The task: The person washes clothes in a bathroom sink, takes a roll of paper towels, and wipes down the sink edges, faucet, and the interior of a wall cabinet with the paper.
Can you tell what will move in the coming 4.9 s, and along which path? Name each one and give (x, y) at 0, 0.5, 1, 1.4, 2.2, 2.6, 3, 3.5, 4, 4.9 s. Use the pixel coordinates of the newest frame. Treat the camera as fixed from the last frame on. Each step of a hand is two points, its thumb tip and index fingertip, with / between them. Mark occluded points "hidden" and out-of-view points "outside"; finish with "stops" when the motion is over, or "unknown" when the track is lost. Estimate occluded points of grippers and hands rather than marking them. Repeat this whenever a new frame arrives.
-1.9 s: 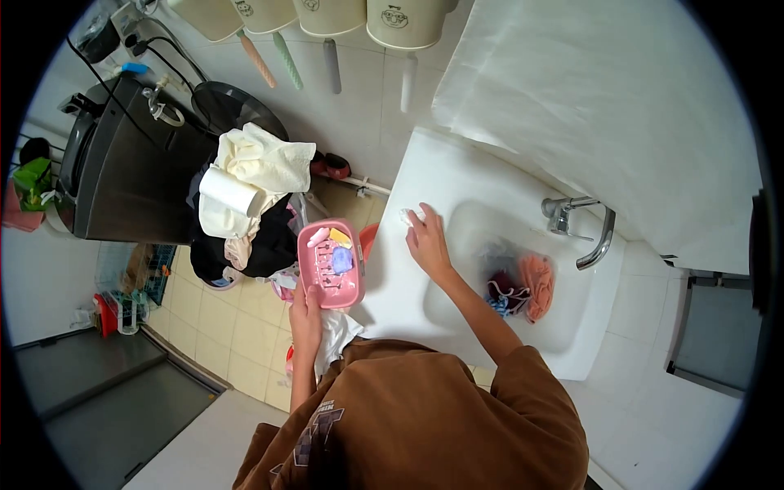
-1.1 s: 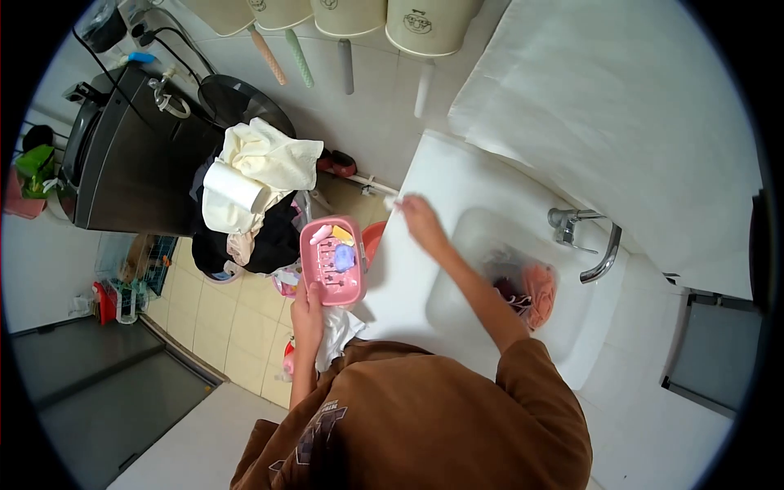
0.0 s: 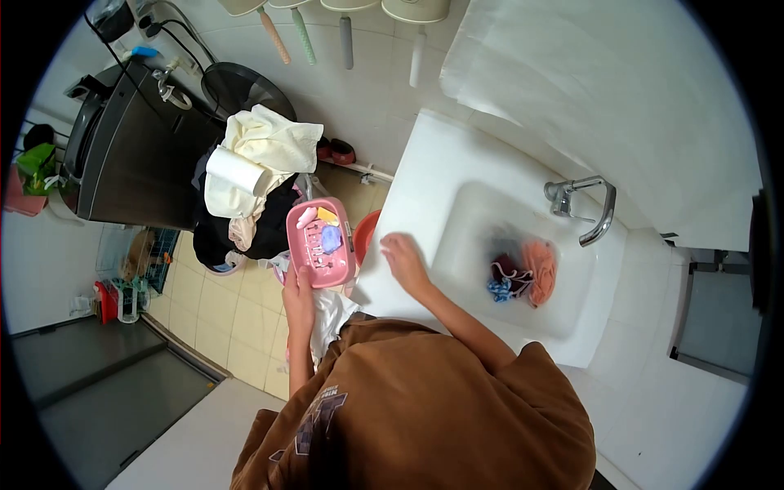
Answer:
pink soap dish with soap pieces: (321, 243) (324, 252) (323, 252) (322, 253) (351, 257) (367, 247) (381, 238) (361, 239) (355, 240) (343, 244)
small crumpled tissue wad: (383, 245) (439, 194) (381, 299) (435, 211) (461, 188) (431, 283) (453, 261) (410, 257) (437, 252) (358, 292)
large white paper towel: (331, 315) (330, 324) (327, 323) (323, 326) (340, 328) (350, 318) (357, 309) (344, 312) (340, 310) (333, 312)
left hand: (303, 268)/(303, 258) (305, 278)/(305, 264) (302, 276)/(303, 263) (299, 277)/(300, 263) (327, 276)/(328, 264) (344, 264)/(344, 251) (352, 253)/(354, 238) (336, 257)/(337, 244) (330, 258)/(333, 245) (321, 263)/(323, 251)
right hand: (386, 254)/(386, 243) (443, 197)/(441, 188) (387, 295)/(384, 293) (441, 211)/(439, 206) (467, 190)/(470, 184) (438, 285)/(436, 281) (458, 263)/(454, 261) (412, 262)/(411, 255) (437, 257)/(436, 253) (363, 309)/(359, 304)

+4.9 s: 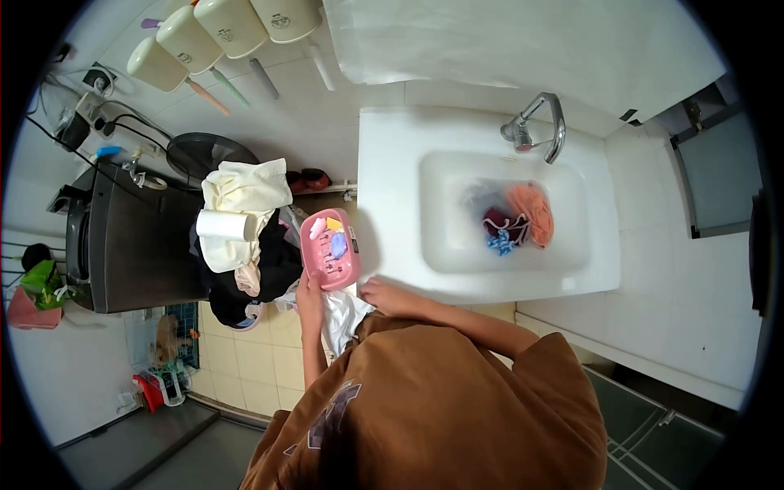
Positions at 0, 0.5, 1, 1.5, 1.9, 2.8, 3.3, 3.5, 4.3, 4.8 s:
pink soap dish with soap pieces: (330, 249) (348, 246) (353, 243) (351, 248) (346, 249) (352, 214) (350, 197) (393, 197) (379, 204) (380, 204)
small crumpled tissue wad: (361, 289) (436, 240) (437, 277) (408, 271) (425, 194) (399, 257) stops
large white paper towel: (342, 314) (351, 313) (352, 311) (353, 316) (350, 318) (360, 291) (422, 265) (469, 263) (485, 260) (466, 255)
left hand: (315, 272)/(315, 263) (328, 266)/(328, 256) (331, 263)/(332, 254) (330, 270)/(332, 260) (326, 272)/(327, 259) (331, 240)/(330, 228) (333, 218)/(335, 211) (374, 215)/(373, 205) (363, 222)/(360, 214) (363, 221)/(355, 225)
right hand: (371, 303)/(366, 300) (437, 244)/(432, 239) (437, 274)/(430, 274) (410, 270)/(407, 267) (425, 197)/(422, 189) (371, 290)/(365, 276) (446, 266)/(438, 248) (488, 262)/(485, 245) (498, 260)/(495, 244) (482, 253)/(471, 239)

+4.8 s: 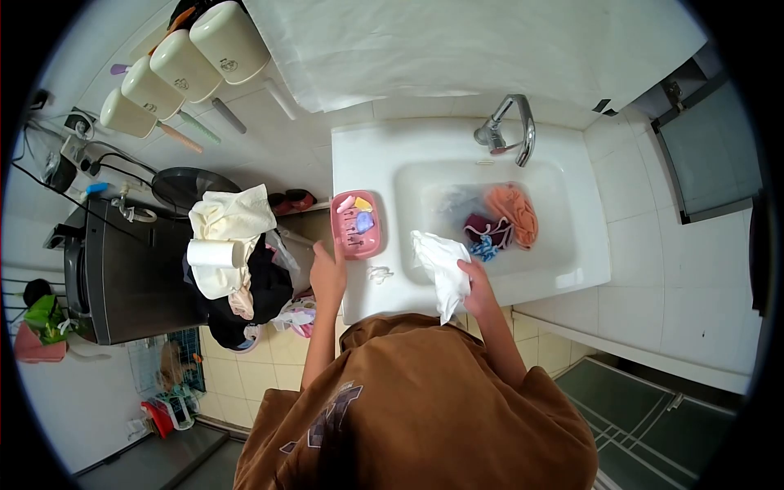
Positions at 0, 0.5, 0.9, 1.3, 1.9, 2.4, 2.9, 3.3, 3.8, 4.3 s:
small crumpled tissue wad: (380, 274) (380, 274) (380, 274) (380, 274) (380, 274) (383, 273) (373, 285) (415, 279) (483, 288) (514, 273)
large white paper towel: (442, 268) (417, 270) (413, 283) (407, 266) (400, 314) (401, 296) (434, 273) (496, 270) (607, 264) (552, 267)
left hand: (339, 243)/(333, 247) (389, 270)/(399, 264) (389, 275)/(402, 269) (392, 289)/(401, 277) (349, 301)/(363, 288) (369, 283)/(379, 269) (375, 291)/(375, 279) (420, 285)/(421, 272) (489, 295)/(489, 284) (520, 280)/(520, 268)
right hand: (458, 264)/(447, 251) (431, 277)/(421, 258) (422, 286)/(418, 272) (421, 279)/(418, 267) (404, 319)/(409, 305) (398, 319)/(402, 295) (431, 306)/(440, 284) (486, 308)/(492, 286) (584, 271)/(597, 262) (542, 301)/(551, 282)

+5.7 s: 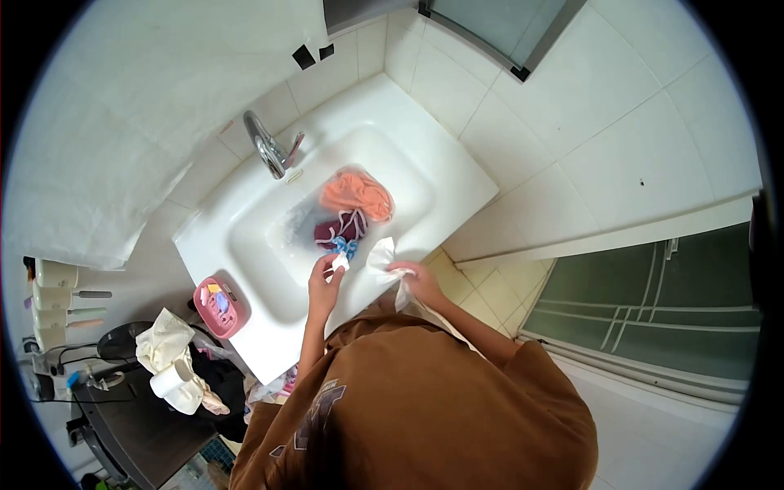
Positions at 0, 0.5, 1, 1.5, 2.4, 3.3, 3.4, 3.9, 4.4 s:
small crumpled tissue wad: (341, 262) (347, 269) (334, 280) (295, 293) (369, 249) (369, 216) (367, 216) (373, 220) (378, 215)
large white paper towel: (385, 258) (426, 241) (447, 218) (445, 211) (442, 198) (308, 148) (308, 151) (290, 144) (290, 145)
left hand: (342, 268)/(337, 256) (348, 276)/(345, 263) (337, 285)/(333, 275) (299, 298)/(292, 289) (371, 256)/(364, 246) (374, 221)/(364, 216) (372, 221)/(362, 216) (377, 225)/(367, 221) (382, 220)/(372, 215)
right hand: (408, 274)/(398, 263) (432, 230)/(436, 220) (445, 223)/(444, 211) (311, 314)/(303, 309) (453, 205)/(444, 195) (320, 144)/(305, 140) (326, 150)/(308, 149) (298, 142)/(287, 139) (293, 153)/(284, 149)

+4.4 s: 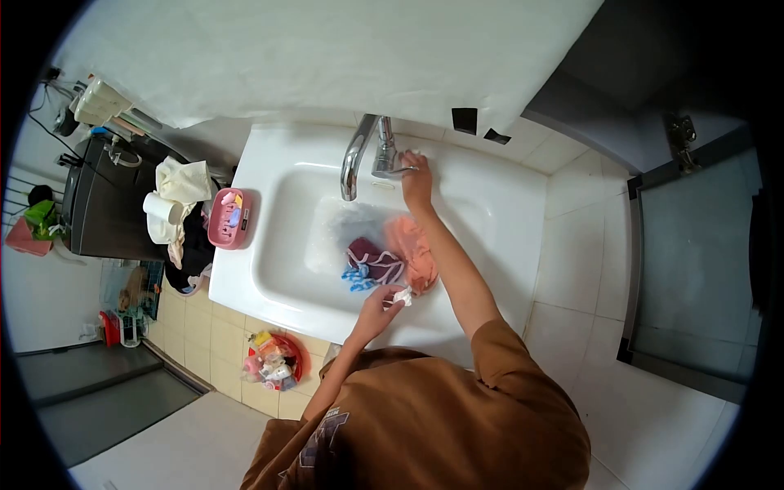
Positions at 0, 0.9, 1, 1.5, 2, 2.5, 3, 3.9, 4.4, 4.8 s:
small crumpled tissue wad: (403, 296) (415, 300) (415, 299) (421, 301) (420, 306) (427, 318) (417, 307) (431, 300) (428, 308) (414, 316)
large white paper towel: (408, 158) (504, 201) (497, 187) (501, 176) (536, 213) (502, 358) (501, 351) (532, 240) (540, 185) (507, 290)
left hand: (402, 303)/(400, 290) (413, 307)/(416, 293) (413, 307)/(416, 293) (418, 308)/(420, 294) (418, 314)/(420, 300) (424, 324)/(429, 313) (413, 314)/(416, 302) (428, 306)/(429, 294) (425, 313)/(427, 299) (412, 322)/(415, 310)
right hand: (403, 168)/(401, 156) (509, 210)/(503, 200) (501, 196)/(494, 184) (504, 183)/(501, 175) (533, 223)/(532, 221) (493, 365)/(498, 354) (489, 357)/(503, 342) (501, 177)/(502, 171) (537, 192)/(538, 186) (507, 306)/(503, 289)

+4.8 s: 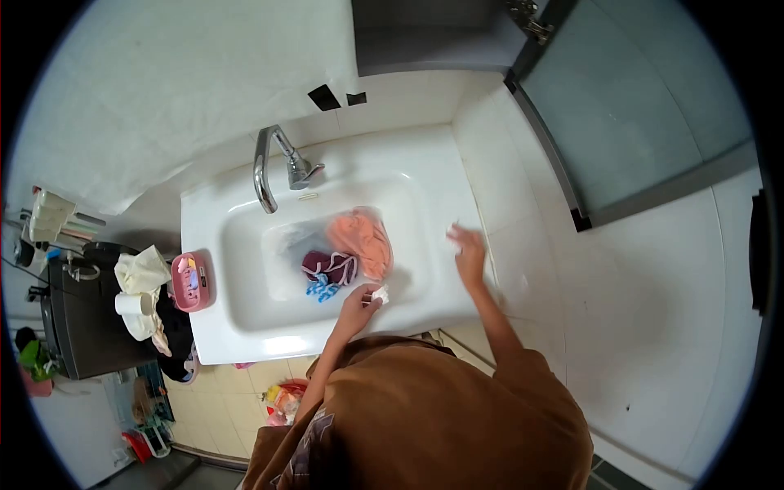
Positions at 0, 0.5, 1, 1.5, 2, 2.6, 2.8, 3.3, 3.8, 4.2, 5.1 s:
small crumpled tissue wad: (380, 295) (399, 311) (392, 302) (357, 301) (304, 292) (307, 288) (304, 287) (308, 293) (309, 292) (315, 293) (308, 291)
large white paper towel: (454, 235) (466, 244) (463, 319) (444, 301) (253, 209) (296, 138) (300, 136) (297, 140) (267, 145) (254, 186) (258, 165)
chrome faucet spout: (261, 164) (261, 164) (261, 164) (261, 164) (261, 164) (261, 164) (261, 164) (261, 164) (261, 164) (257, 178) (310, 122)
left hand: (381, 302)/(378, 290) (397, 317)/(398, 306) (390, 310)/(391, 299) (355, 299)/(362, 298) (293, 283)/(307, 285) (296, 283)/(309, 286) (293, 283)/(306, 286) (296, 286)/(309, 290) (299, 286)/(310, 289) (304, 286)/(315, 291) (296, 286)/(309, 288)
right hand: (463, 250)/(451, 236) (472, 254)/(466, 242) (465, 326)/(462, 315) (447, 310)/(453, 296) (272, 217)/(250, 206) (289, 125)/(287, 117) (292, 138)/(294, 135) (292, 155)/(294, 137) (274, 144)/(267, 131) (261, 177)/(248, 172) (267, 156)/(254, 145)

